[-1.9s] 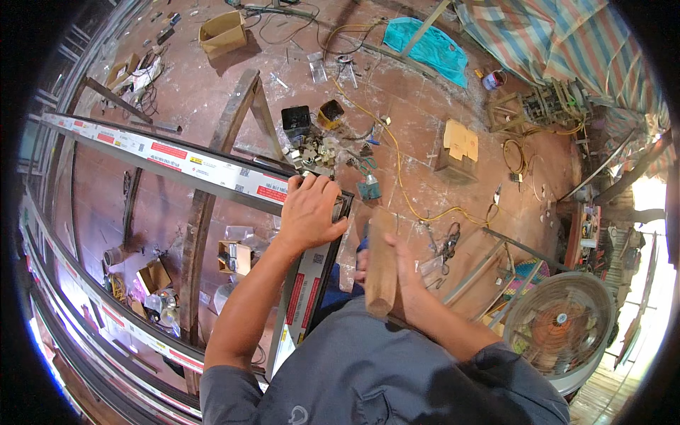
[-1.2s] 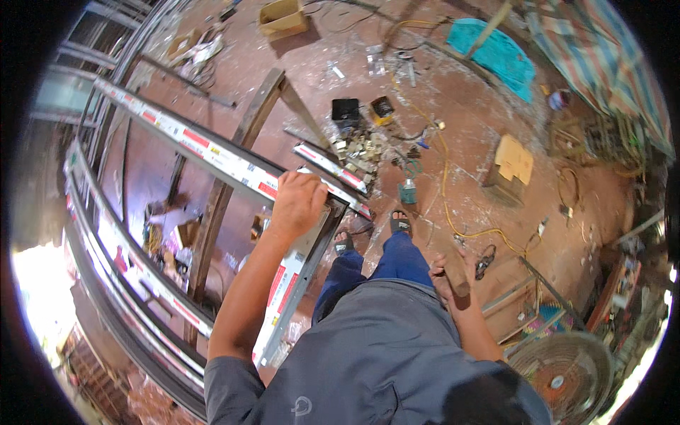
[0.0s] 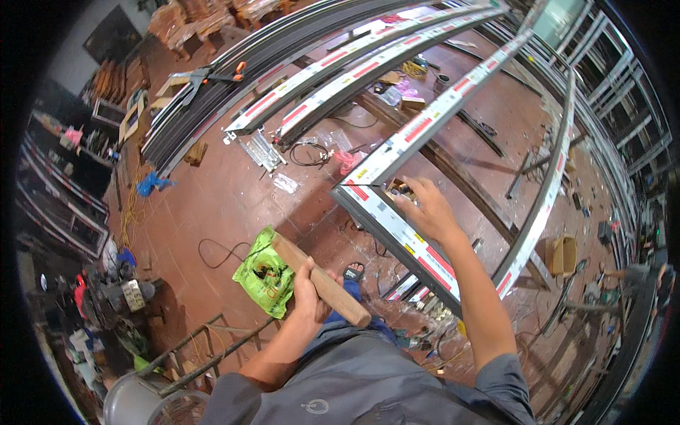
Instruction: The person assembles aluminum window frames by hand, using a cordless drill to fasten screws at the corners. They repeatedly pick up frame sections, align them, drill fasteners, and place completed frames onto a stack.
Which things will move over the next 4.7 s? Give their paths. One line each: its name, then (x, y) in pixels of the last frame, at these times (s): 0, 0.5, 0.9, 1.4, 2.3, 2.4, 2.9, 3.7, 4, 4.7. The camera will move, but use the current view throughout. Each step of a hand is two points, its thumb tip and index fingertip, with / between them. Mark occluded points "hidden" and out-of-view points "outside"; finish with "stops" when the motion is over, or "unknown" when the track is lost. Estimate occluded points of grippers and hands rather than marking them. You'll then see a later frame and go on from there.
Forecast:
wooden block: (321, 280) (382, 265) (393, 265) (393, 257) (375, 322) (383, 335) (393, 315) (405, 335) (371, 353) (389, 361)
teal cordless drill: (422, 341) (422, 341) (422, 341) (422, 341) (422, 341) (422, 341) (422, 341) (422, 341) (422, 341) (398, 336)
rectangular aluminum window frame: (409, 244) (422, 249) (423, 246) (420, 240) (418, 256) (418, 256) (423, 247) (418, 243) (406, 220) (388, 198)
left hand: (307, 257)/(325, 268) (367, 229)/(382, 244) (376, 227)/(391, 243) (369, 219)/(386, 235) (413, 303)/(405, 319) (423, 330)/(415, 334) (469, 305)/(498, 304) (471, 301)/(495, 300) (451, 280)/(476, 283) (458, 285)/(483, 270)
right hand: (400, 200)/(408, 181) (371, 154)/(378, 151) (375, 152)/(380, 151) (375, 152)/(381, 150) (416, 300)/(397, 307) (436, 312)/(414, 310) (446, 337)/(436, 322) (442, 356)/(434, 345) (395, 366)/(391, 361) (392, 339)/(393, 350)

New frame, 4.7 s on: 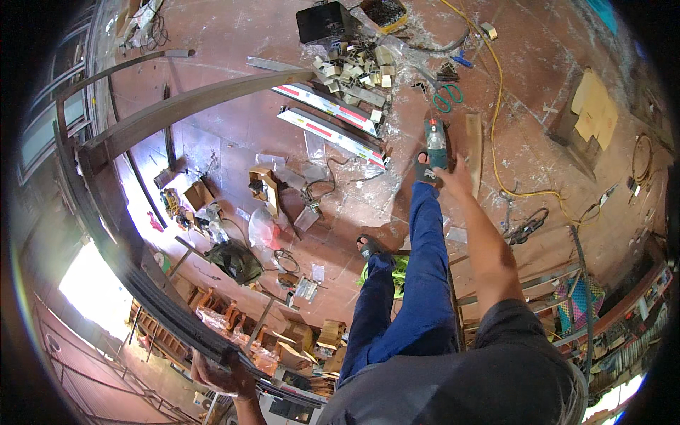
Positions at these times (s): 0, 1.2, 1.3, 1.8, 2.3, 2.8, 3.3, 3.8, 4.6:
teal cordless drill: (436, 145) (385, 117) (398, 125) (429, 145) (427, 134) (428, 124) (447, 120) (338, 356) (262, 419)
rectangular aluminum window frame: (236, 367) (232, 322) (234, 350) stops
handful of screws: hidden hidden hidden hidden (377, 20) (376, 13) (86, 225) (218, 364) (257, 394)
left hand: (231, 352)/(196, 352) (180, 330)/(145, 294) (200, 232)/(184, 188) (384, 23)/(382, 22) (386, 26)/(384, 28) (368, 7)/(370, 7) (72, 226)/(92, 204) (184, 346)/(191, 341) (239, 393)/(246, 383)
right hand: (436, 170)/(460, 151) (401, 112)/(386, 107) (385, 125)/(388, 125) (414, 141)/(416, 148) (412, 133)/(414, 138) (416, 123)/(419, 125) (430, 147)/(426, 141) (345, 360)/(294, 333) (316, 415)/(257, 381)

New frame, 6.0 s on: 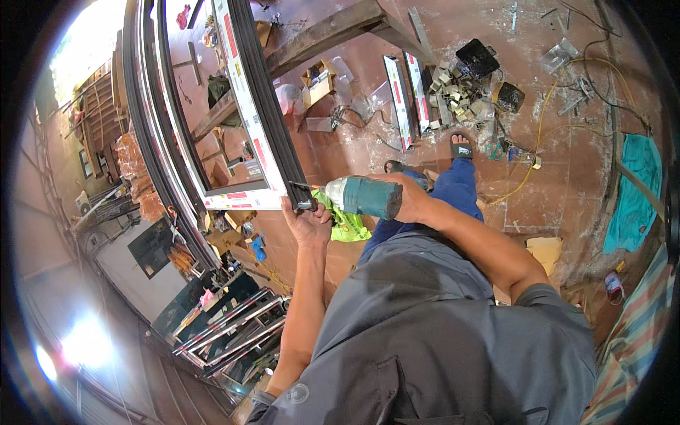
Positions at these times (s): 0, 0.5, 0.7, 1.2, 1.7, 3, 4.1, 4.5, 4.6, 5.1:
teal cordless drill: (367, 197) (363, 190) (359, 155) (363, 179) (358, 172) (526, 160) (294, 232) (282, 225) (267, 234) (253, 247)
rectangular aluminum window frame: (248, 199) (248, 196) (248, 196) (246, 195) (245, 195) (261, 175) stops
left hand: (278, 198)/(303, 197) (276, 197)/(304, 193) (278, 196)/(305, 194) (281, 195)/(308, 197) (279, 195)/(309, 198) (376, 160)/(382, 168) (269, 248)/(266, 242) (268, 250)/(256, 244) (267, 254)/(249, 247) (264, 253)/(263, 248)
right hand: (370, 207)/(359, 188) (370, 200)/(359, 181) (362, 185)/(359, 172) (374, 195)/(366, 185) (362, 183)/(352, 171) (522, 171)/(524, 161) (287, 232)/(283, 228) (272, 217)/(266, 220) (266, 219)/(262, 221) (259, 227)/(257, 226)

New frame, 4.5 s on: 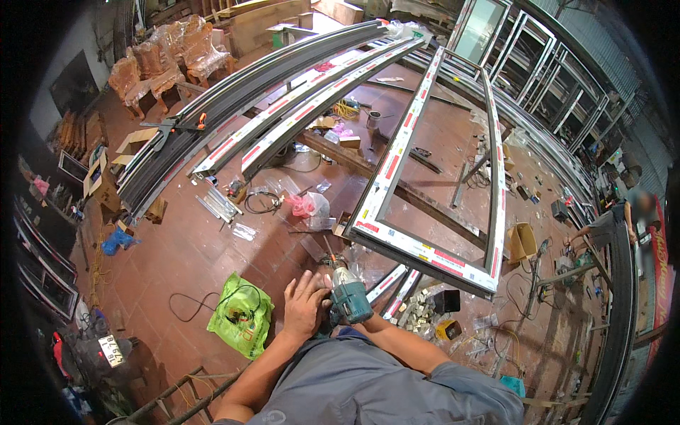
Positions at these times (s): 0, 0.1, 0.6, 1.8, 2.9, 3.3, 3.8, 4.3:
teal cordless drill: (347, 296) (352, 291) (302, 283) (301, 263) (309, 246) (324, 244) (346, 178) (320, 211)
rectangular aluminum window frame: (425, 258) (425, 258) (425, 258) (421, 253) (439, 265) (443, 268) (438, 269) (437, 273)
left hand: (327, 303)/(325, 286) (334, 307)/(326, 282) (320, 301)/(316, 295) (304, 276)/(307, 258) (313, 255)/(315, 246) (324, 255)/(327, 243) (338, 194)/(336, 200) (319, 218)/(320, 224)
right hand: (345, 282)/(331, 277) (347, 278)/(333, 275) (324, 275)/(316, 271) (367, 225)/(355, 227) (380, 252)/(391, 219) (388, 255)/(392, 219) stops

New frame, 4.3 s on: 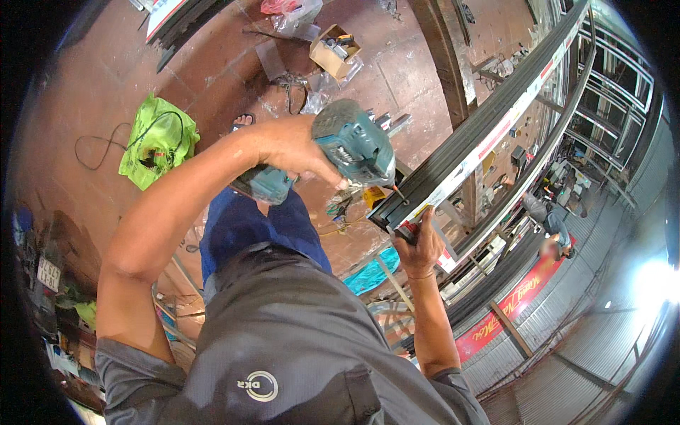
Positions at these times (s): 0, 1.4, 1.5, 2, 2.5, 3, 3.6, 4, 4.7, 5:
teal cordless drill: (345, 147) (261, 136) (248, 170) (311, 201) (311, 179) (301, 186) (311, 182) (277, 203) (346, 275) (351, 270)
rectangular aluminum window frame: (423, 242) (432, 211) (415, 201) (430, 177) (431, 174) (431, 174) (432, 174) (430, 166) (421, 112) (424, 107)
left hand: (345, 186)/(335, 171) (273, 164)/(264, 140) (265, 186)/(255, 170) (322, 218)/(311, 201) (327, 196)/(319, 181) (299, 193)/(291, 172) (332, 203)/(323, 182) (306, 221)/(295, 199) (349, 279)/(349, 262) (353, 276)/(352, 262)
right hand: (397, 230)/(431, 206) (381, 178)/(434, 151) (388, 144)/(431, 115) (429, 79)/(435, 58) (429, 76)/(437, 54) (429, 78)/(437, 56) (429, 75)/(436, 53) (474, 126)/(461, 121) (430, 202)/(441, 202) (429, 204)/(441, 199)

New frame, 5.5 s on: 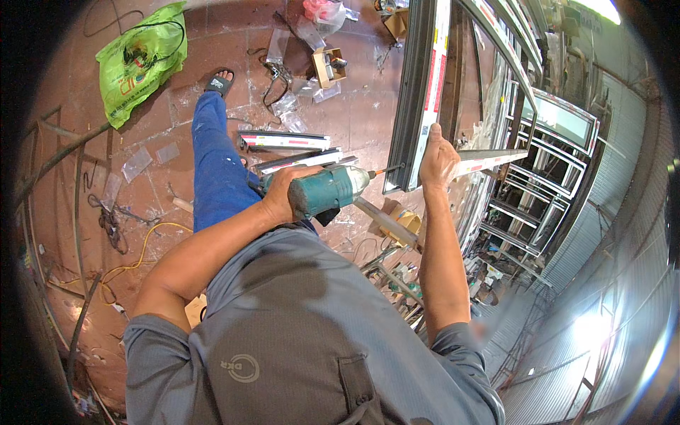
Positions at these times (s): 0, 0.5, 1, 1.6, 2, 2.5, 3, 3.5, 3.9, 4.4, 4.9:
teal cordless drill: (326, 190) (322, 178) (324, 177) (324, 179) (270, 163) (160, 109) (125, 113) (137, 93) (150, 54) (190, 53) (163, 45)
rectangular aluminum window frame: (427, 74) (420, 80) (417, 86) (419, 87) (416, 83) (405, 74) (408, 85) (378, 67) (369, 137) (362, 139) (376, 185)
left hand: (323, 201)/(325, 183) (316, 175)/(325, 159) (316, 182)/(324, 164) (321, 196)/(325, 179) (282, 180)/(279, 168) (170, 77)/(173, 85) (117, 85)/(123, 95) (133, 64)/(144, 69) (151, 16)/(152, 30) (195, 10)/(193, 28) (166, 11)/(166, 28)
right hand: (436, 126)/(429, 149) (435, 126)/(428, 148) (432, 129)/(427, 151) (433, 130)/(429, 153) (430, 152)/(434, 149) (393, 190)/(411, 181) (415, 201)/(399, 203) (398, 191)/(377, 193) (397, 242)/(382, 233) (391, 245)/(390, 234) (359, 252)/(358, 236)

